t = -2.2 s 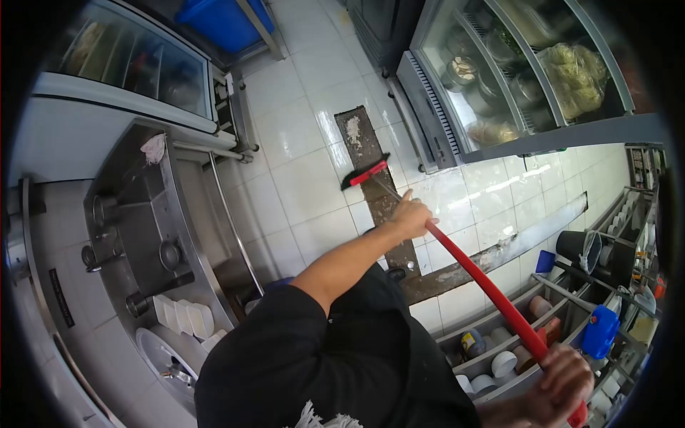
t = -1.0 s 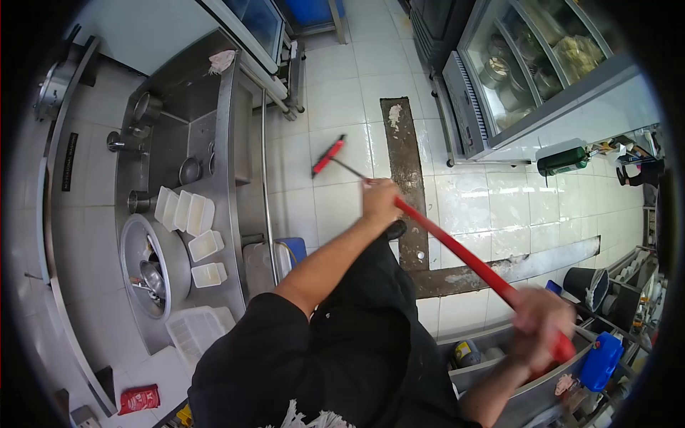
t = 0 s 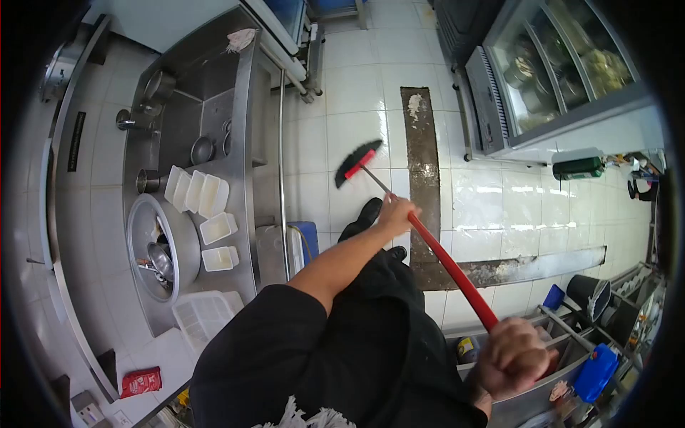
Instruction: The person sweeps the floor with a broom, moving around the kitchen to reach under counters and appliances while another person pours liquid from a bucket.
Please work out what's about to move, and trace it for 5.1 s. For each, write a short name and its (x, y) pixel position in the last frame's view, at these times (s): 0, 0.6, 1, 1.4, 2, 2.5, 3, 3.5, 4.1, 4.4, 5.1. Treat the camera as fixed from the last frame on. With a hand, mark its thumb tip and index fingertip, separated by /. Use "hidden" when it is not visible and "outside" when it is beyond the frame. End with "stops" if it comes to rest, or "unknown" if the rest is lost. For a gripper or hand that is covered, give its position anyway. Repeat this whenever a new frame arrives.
red-handled broom with black bristles: (412, 218) (354, 117) (323, 118) (333, 120) (389, 133) (348, 121) (355, 113) (365, 140) (455, 209) (397, 143) (414, 172)
left hand: (419, 213)/(412, 216) (371, 136)/(363, 144) (319, 129)/(314, 127) (324, 135)/(318, 129) (410, 154)/(406, 156) (343, 135)/(337, 136) (352, 129)/(345, 132) (376, 162)/(369, 164) (482, 250)/(483, 250) (396, 153)/(391, 154) (458, 205)/(447, 208)
right hand: (534, 380)/(511, 370) (553, 137)/(538, 171) (411, 123)/(402, 130) (415, 120)/(408, 130) (598, 220)/(583, 226) (425, 138)/(413, 145) (458, 146)/(444, 155) (468, 210)/(454, 219) (618, 375)/(600, 372) (514, 202)/(497, 215) (632, 333)/(604, 331)

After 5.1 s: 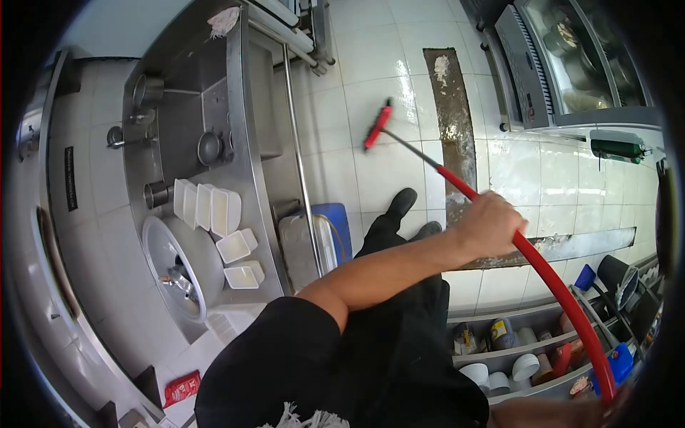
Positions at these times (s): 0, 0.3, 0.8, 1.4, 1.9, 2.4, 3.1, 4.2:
red-handled broom with black bristles: (473, 197) (380, 165) (357, 160) (454, 193) (352, 140) (460, 160) (365, 108) (423, 132)
left hand: (518, 232)/(505, 234) (381, 163)/(380, 164) (359, 157)/(353, 162) (509, 229)/(505, 228) (348, 136)/(338, 138) (512, 197)/(509, 196) (355, 109)/(346, 111) (450, 158)/(448, 158)

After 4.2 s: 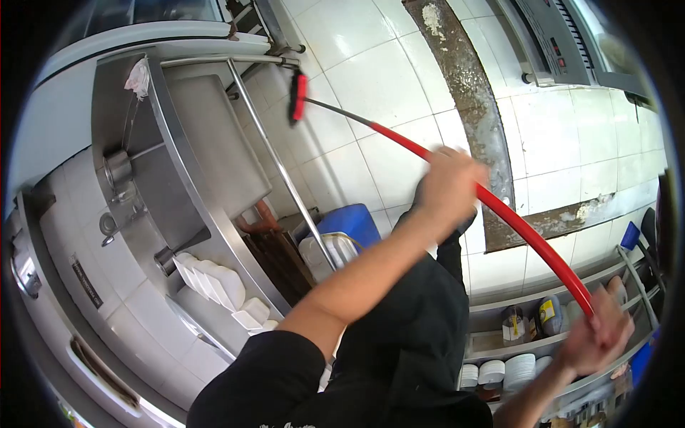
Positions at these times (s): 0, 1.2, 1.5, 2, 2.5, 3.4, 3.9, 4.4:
red-handled broom with black bristles: (428, 156) (369, 234) (430, 329) outside (505, 421) (614, 340) outside (555, 427)
left hand: (475, 183)/(473, 186) (418, 213)/(413, 221) (509, 310)/(490, 323) outside (525, 310)/(513, 318) (567, 234)/(562, 236) outside (552, 367)/(552, 366)
right hand: (619, 313)/(602, 299) (627, 302)/(592, 342) unknown

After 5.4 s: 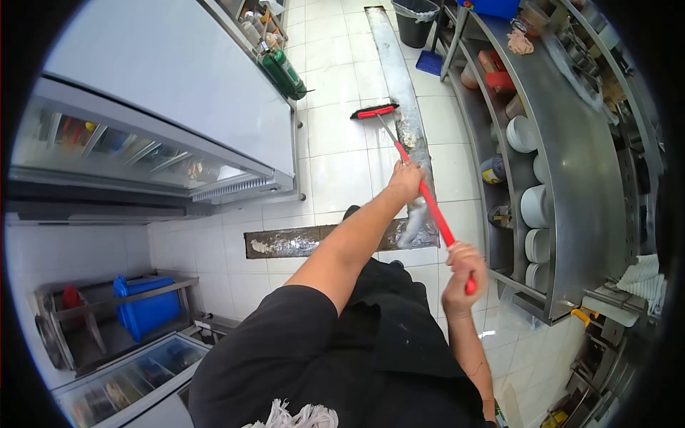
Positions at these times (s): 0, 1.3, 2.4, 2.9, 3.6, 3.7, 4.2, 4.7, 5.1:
red-handled broom with black bristles: (418, 182) (304, 108) (306, 84) (344, 47) (362, 31) (372, 17) (337, 32) outside outside
left hand: (429, 187)/(419, 186) (349, 150)/(339, 155) (341, 122)/(335, 127) (371, 80)/(370, 83) (390, 76)/(386, 75) (402, 59)/(398, 57) (353, 78)/(351, 79) (347, 15)/(343, 19) (320, 3)/(316, 6)
right hand: (462, 259)/(458, 265) outside/(287, 38) outside/(355, 1) outside outside outside outside outside outside

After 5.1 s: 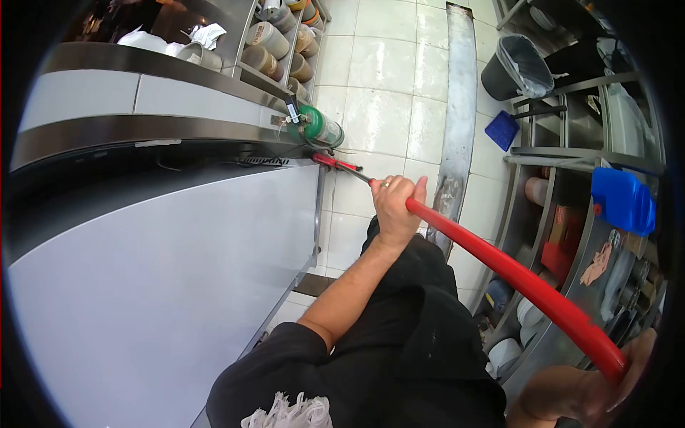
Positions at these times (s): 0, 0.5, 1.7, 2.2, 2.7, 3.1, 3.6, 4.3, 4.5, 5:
red-handled broom with black bristles: (411, 204) (418, 185) (392, 215) (374, 203) (394, 244) (392, 270) (388, 287) (434, 294) (394, 250) (432, 225)
left hand: (422, 179)/(411, 199) (440, 175)/(426, 189) (405, 218)/(403, 220) (383, 205)/(381, 204) (418, 255)/(416, 253) (417, 288)/(410, 288) (415, 289)/(405, 291) (454, 258)/(445, 269) (401, 183)/(399, 196) (442, 187)/(437, 190)

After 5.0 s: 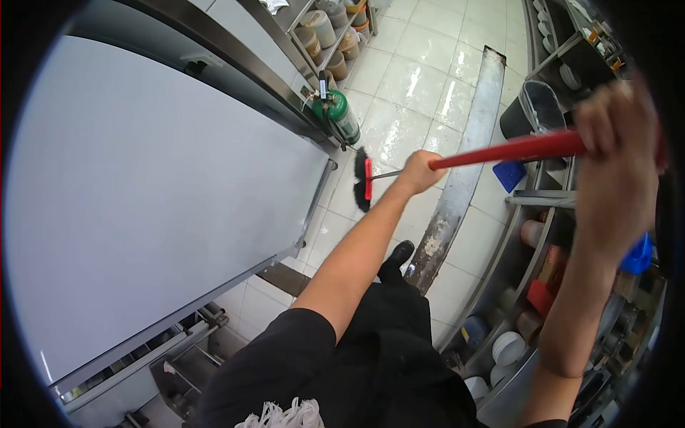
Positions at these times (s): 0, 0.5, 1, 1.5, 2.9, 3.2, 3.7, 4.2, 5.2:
red-handled broom with black bristles: (433, 165) (516, 264) (514, 161) (505, 108) (462, 47) (446, 23) (424, 21) (432, 19) (407, 98)
left hand: (445, 169)/(439, 173) (501, 247)/(487, 255) (499, 151)/(491, 158) (497, 150)/(485, 153) (478, 97)/(467, 98) (455, 61)/(454, 47) (447, 62)/(436, 64) (441, 64)/(431, 63) (403, 123)/(392, 123)

